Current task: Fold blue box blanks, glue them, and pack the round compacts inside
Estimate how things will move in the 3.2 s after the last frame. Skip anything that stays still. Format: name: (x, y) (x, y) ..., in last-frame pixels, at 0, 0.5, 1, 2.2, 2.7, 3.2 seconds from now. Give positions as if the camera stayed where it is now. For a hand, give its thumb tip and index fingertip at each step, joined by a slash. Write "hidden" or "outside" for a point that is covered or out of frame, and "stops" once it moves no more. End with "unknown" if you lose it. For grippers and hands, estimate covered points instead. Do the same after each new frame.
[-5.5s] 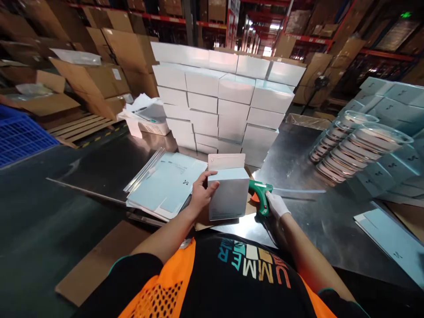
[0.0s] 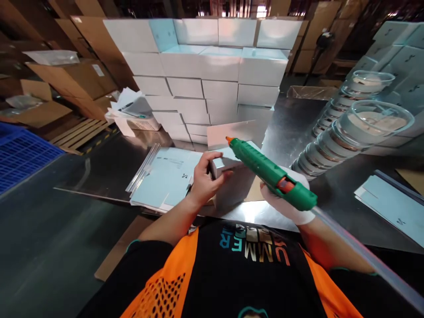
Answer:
green hot glue gun: hidden (286, 156) (275, 189) stops
light blue carton: (232, 172) (234, 175) (239, 180) (219, 113) (233, 168) (231, 181)
round clear compact: (378, 121) (378, 121) (378, 121) (373, 115) (284, 156) (234, 174)
left hand: (230, 172)/(220, 157) (226, 171)/(216, 156) (225, 171)/(221, 159) (204, 158)/(177, 126) (225, 188)/(212, 167) (225, 196)/(217, 178)

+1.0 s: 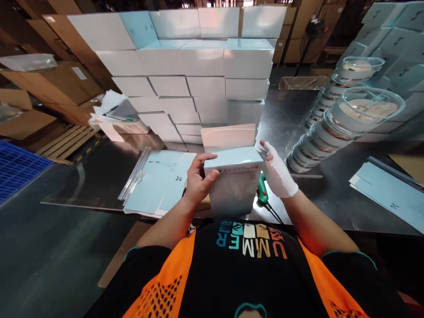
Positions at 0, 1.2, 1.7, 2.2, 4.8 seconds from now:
light blue carton: (232, 179) (207, 110) (231, 165) (225, 180) (221, 180)
round clear compact: (366, 108) (366, 101) (273, 153) (226, 174) hidden
left hand: (216, 172)/(213, 158) (194, 159)/(163, 127) (220, 187)/(206, 167) (221, 195)/(211, 178) (214, 176)/(207, 167)
right hand: (260, 151)/(253, 145) (361, 101)/(355, 109) (280, 140)/(278, 140) (236, 181)/(234, 165) unknown

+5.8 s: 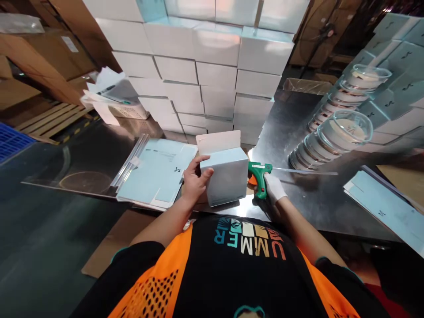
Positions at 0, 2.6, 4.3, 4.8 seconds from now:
green hot glue gun: (259, 176) (267, 175) hidden (267, 166)
light blue carton: (225, 175) (164, 2) stops
light blue carton: (159, 171) (213, 169) (230, 186) (232, 179)
left hand: (212, 168)/(208, 158) (200, 175)/(196, 151) (222, 171)/(211, 154) (233, 178)/(221, 161)
right hand: (260, 167)/(262, 178) (232, 164)/(218, 149) unknown

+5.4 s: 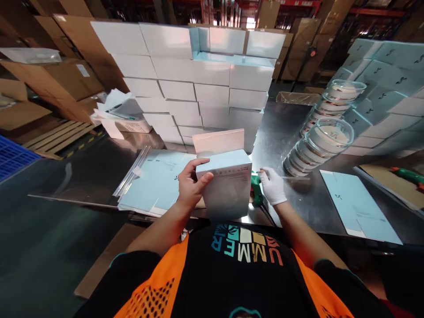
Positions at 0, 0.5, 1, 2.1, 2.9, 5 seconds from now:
green hot glue gun: (256, 188) (256, 188) (256, 188) (256, 188) (256, 188) (266, 170)
light blue carton: (225, 181) (231, 179) (224, 180) (221, 147) (227, 154) (211, 180)
round clear compact: hidden hidden hidden (294, 174) (300, 166) hidden
stack of round clear compacts: (318, 147) (318, 147) (318, 147) (306, 135) (276, 139) (276, 139)
left hand: (214, 172)/(209, 161) (219, 185)/(209, 160) (227, 191)/(230, 173) (210, 172)/(193, 153) (213, 179)/(198, 160) (196, 177)/(196, 167)
right hand: (257, 166)/(256, 169) (240, 185)/(244, 161) (230, 189)/(225, 169) (324, 124)/(323, 125) (304, 167)/(302, 165) (263, 184)/(267, 179)

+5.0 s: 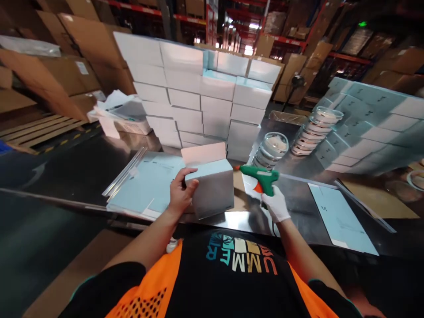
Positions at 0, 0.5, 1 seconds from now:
green hot glue gun: (261, 178) (245, 186) (261, 173)
light blue carton: (211, 184) (218, 180) (220, 185)
left hand: (198, 179)/(196, 171) (218, 183)/(212, 173) (215, 182)/(209, 173)
right hand: (258, 191)/(261, 187) (240, 198)/(247, 199) (249, 179)/(246, 182)

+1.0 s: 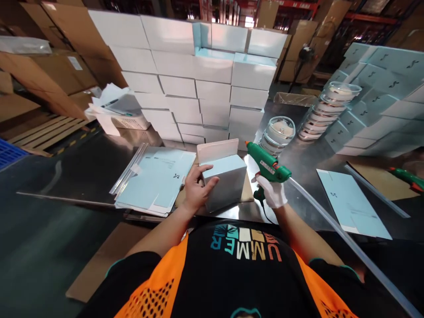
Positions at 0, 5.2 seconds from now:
light blue carton: (223, 178) (218, 34)
light blue carton: (158, 179) (225, 175)
left hand: (218, 176)/(212, 167) (221, 171)/(211, 158)

